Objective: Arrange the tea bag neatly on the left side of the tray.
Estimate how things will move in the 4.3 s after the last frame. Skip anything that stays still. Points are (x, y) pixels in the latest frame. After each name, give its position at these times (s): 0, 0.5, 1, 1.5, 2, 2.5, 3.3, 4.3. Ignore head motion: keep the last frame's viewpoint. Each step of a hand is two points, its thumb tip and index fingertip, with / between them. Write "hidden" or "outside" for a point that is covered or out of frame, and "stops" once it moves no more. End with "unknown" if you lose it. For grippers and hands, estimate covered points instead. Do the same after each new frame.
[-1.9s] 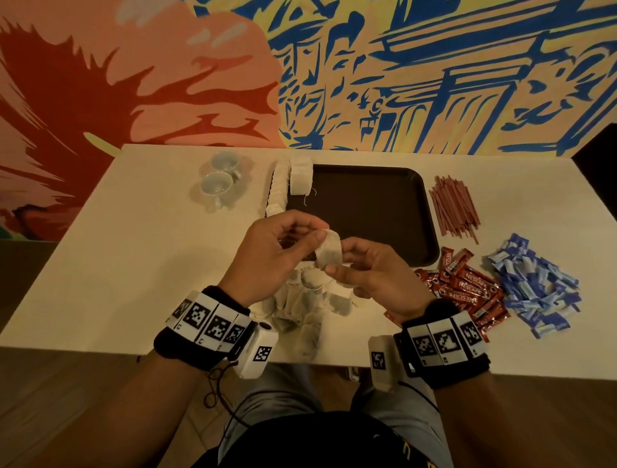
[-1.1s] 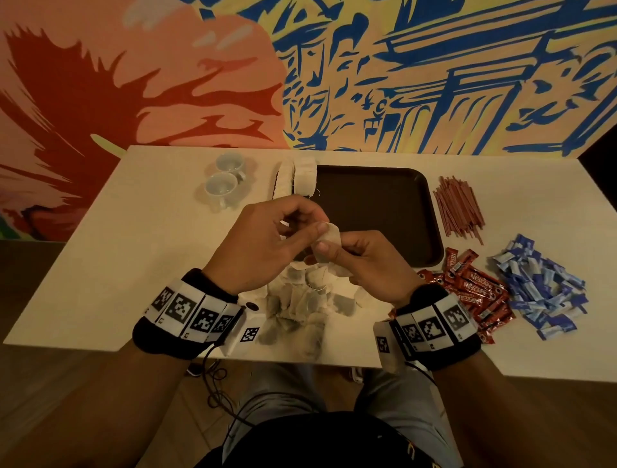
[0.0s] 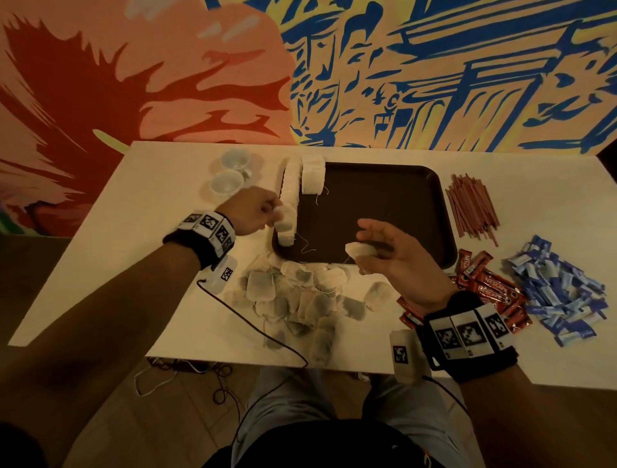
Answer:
white tea bag: (284, 218) (286, 240) stops
white tea bag: (360, 250) (357, 250) (355, 250) (359, 257) (348, 269) (340, 283) (338, 249) (291, 205)
left hand: (279, 213)/(279, 215) (282, 234)/(284, 231) (292, 246)/(287, 243) (296, 227)/(296, 228) (342, 270)/(344, 262) (337, 270)/(342, 268) (339, 243)/(339, 239) (292, 197)/(293, 199)
right hand: (357, 262)/(358, 223) (352, 265)/(356, 232) (351, 265)/(356, 233) (357, 269)/(358, 239) (339, 291)/(339, 260) (337, 299)/(337, 292) (337, 261)/(332, 258) (323, 362)/(303, 290)

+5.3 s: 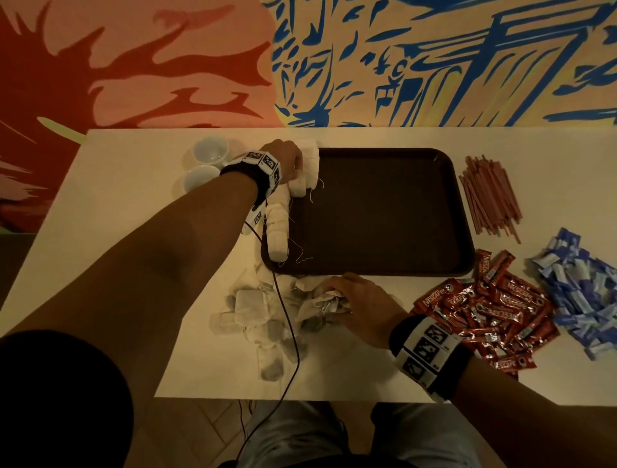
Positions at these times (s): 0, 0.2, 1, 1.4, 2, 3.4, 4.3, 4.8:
bunch of white tea bags: (323, 304) (324, 302) (353, 268) (347, 262) (373, 244) (381, 286) (377, 312) (369, 312)
white tea bag: hidden hidden hidden hidden (313, 314) (348, 297) (321, 303) (334, 288)
left hand: (294, 174)/(298, 170) (294, 173)/(296, 164) (275, 219)/(275, 212) (345, 329)/(336, 291) (316, 316)/(314, 312) (356, 300)/(355, 290) (326, 315)/(334, 276) (328, 283)/(327, 262)
right hand: (328, 316)/(319, 293) (328, 313)/(320, 292) (346, 287)/(342, 267) (339, 288)/(330, 255) (361, 265)/(356, 240) (366, 252)/(341, 264) (352, 290)/(334, 285) (332, 307)/(333, 304)

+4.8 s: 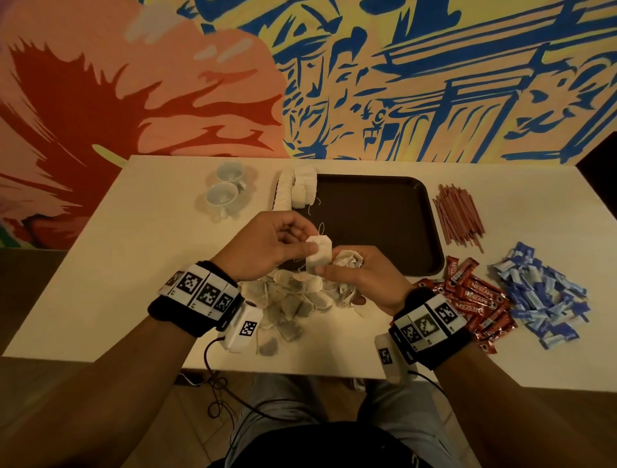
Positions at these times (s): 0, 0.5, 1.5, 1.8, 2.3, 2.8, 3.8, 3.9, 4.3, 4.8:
bunch of white tea bags: (345, 274) (347, 274) (376, 243) (373, 244) (372, 241) (374, 247) (387, 297) (386, 299) (369, 281) (347, 228)
white tea bag: (319, 253) (320, 257) (296, 214) (298, 204) stops
white tea bag: hidden hidden hidden hidden hidden hidden (350, 272) (348, 274) (321, 268) (297, 214)
left hand: (315, 251)/(315, 236) (317, 247)/(322, 243) (294, 207)/(297, 206) (298, 196)/(300, 195) (298, 190)/(301, 186) (322, 197)/(325, 196) (336, 268)/(335, 259) (340, 272)/(340, 258) (320, 269)/(321, 243) (298, 227)/(298, 214)
right hand: (317, 268)/(319, 270) (319, 267)/(321, 269) (370, 215)/(360, 228) (368, 218)/(358, 230) (368, 214)/(359, 228) (372, 214)/(362, 231) (359, 286)/(359, 285) (357, 287)/(358, 289) (338, 274)/(341, 278) (320, 214)/(320, 222)

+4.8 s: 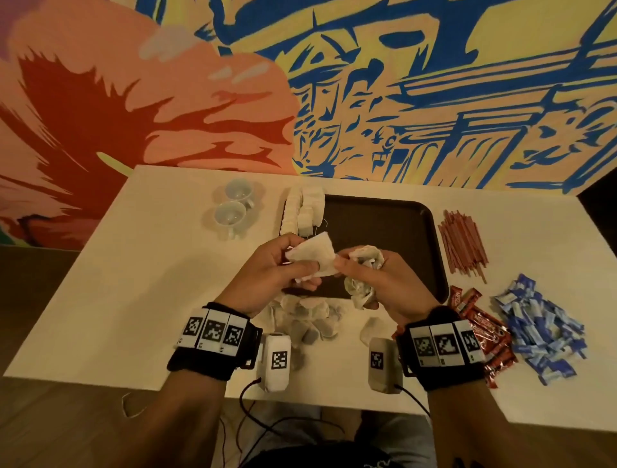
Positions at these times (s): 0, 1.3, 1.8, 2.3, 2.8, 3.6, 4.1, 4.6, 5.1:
bunch of white tea bags: (363, 274) (389, 213) (399, 209) (426, 211) (420, 212) (410, 196) (393, 205) (388, 206) (378, 239)
white tea bag: (313, 256) (341, 193) (351, 213) (300, 204) (309, 235) (311, 226) (312, 219) stops
white tea bag: hidden hidden hidden hidden hidden hidden hidden (374, 212) (344, 201)
left hand: (314, 269)/(314, 255) (353, 201)/(352, 194) (365, 203)/(363, 199) (305, 197)/(301, 195) (311, 223)/(315, 221) (335, 198)/(335, 199) (396, 220)/(388, 201) (360, 207)/(358, 207) (329, 191)/(328, 186)
right hand: (338, 261)/(336, 265) (358, 211)/(359, 210) (377, 210)/(376, 210) (405, 202)/(407, 211) (402, 200)/(402, 215) (401, 172)/(390, 194) (392, 170)/(370, 198) (379, 186)/(366, 205) (361, 193)/(338, 225)

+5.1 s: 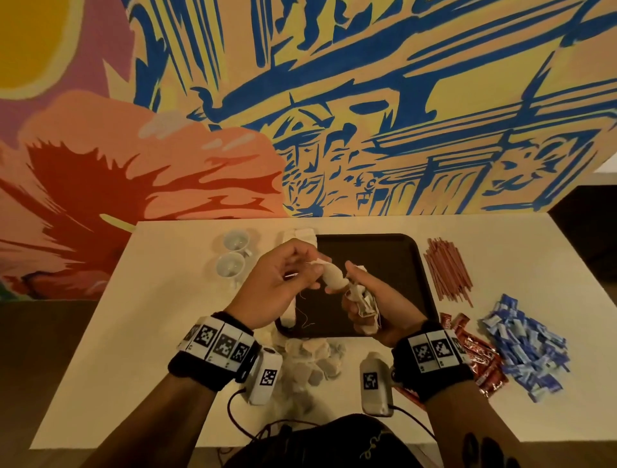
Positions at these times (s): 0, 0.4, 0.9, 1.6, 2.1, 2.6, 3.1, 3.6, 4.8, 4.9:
bunch of white tea bags: (364, 302) (366, 292) (383, 281) (412, 277) (395, 278) (369, 283) (367, 289) (370, 286) (428, 291) (429, 292)
white tea bag: (332, 275) (334, 276) (346, 266) (381, 266) (316, 250) (301, 282) (301, 276) stops
left hand: (317, 268)/(316, 263) (315, 275)/(319, 266) (342, 263)/(345, 261) (369, 266)/(375, 263) (309, 245)/(309, 246) (302, 279)/(300, 280) (300, 269)/(301, 268) (301, 259)/(297, 255) (386, 262)/(389, 265) (389, 261)/(391, 265)
right hand: (345, 263)/(329, 290) (343, 273)/(334, 278) (358, 281)/(357, 268) (389, 280)/(383, 266) (392, 248)/(374, 269) (369, 255)/(354, 274) (369, 263)/(354, 282) (374, 255)/(354, 278) (405, 283)/(399, 285) (405, 286)/(400, 285)

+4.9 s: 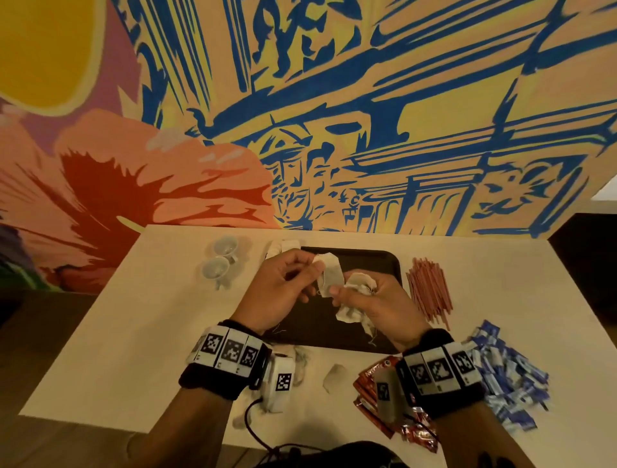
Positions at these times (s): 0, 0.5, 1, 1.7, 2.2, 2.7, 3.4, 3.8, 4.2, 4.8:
bunch of white tea bags: (357, 297) (360, 298) (365, 297) (350, 297) (322, 280) (331, 279) (325, 287) (319, 288) (318, 281) (336, 288)
white tea bag: (329, 273) (330, 264) (333, 273) (314, 276) (293, 261) (258, 263) (279, 289) (280, 289) (267, 275) hidden
left hand: (319, 265)/(320, 267) (321, 280)/(319, 277) (285, 245)/(296, 240) (306, 266)/(308, 261) (286, 251)/(288, 248) (267, 255)/(267, 252) (276, 275)/(282, 279) (276, 275)/(283, 272) (275, 251)/(279, 249) (320, 299)/(320, 273)
right hand: (333, 289)/(332, 289) (340, 279)/(334, 276) (342, 281)/(338, 275) (327, 290)/(323, 280) (300, 271)/(299, 262) (319, 260)/(317, 265) (318, 270)/(315, 274) (316, 268)/(310, 273) (330, 242)/(307, 258) (313, 281)/(318, 272)

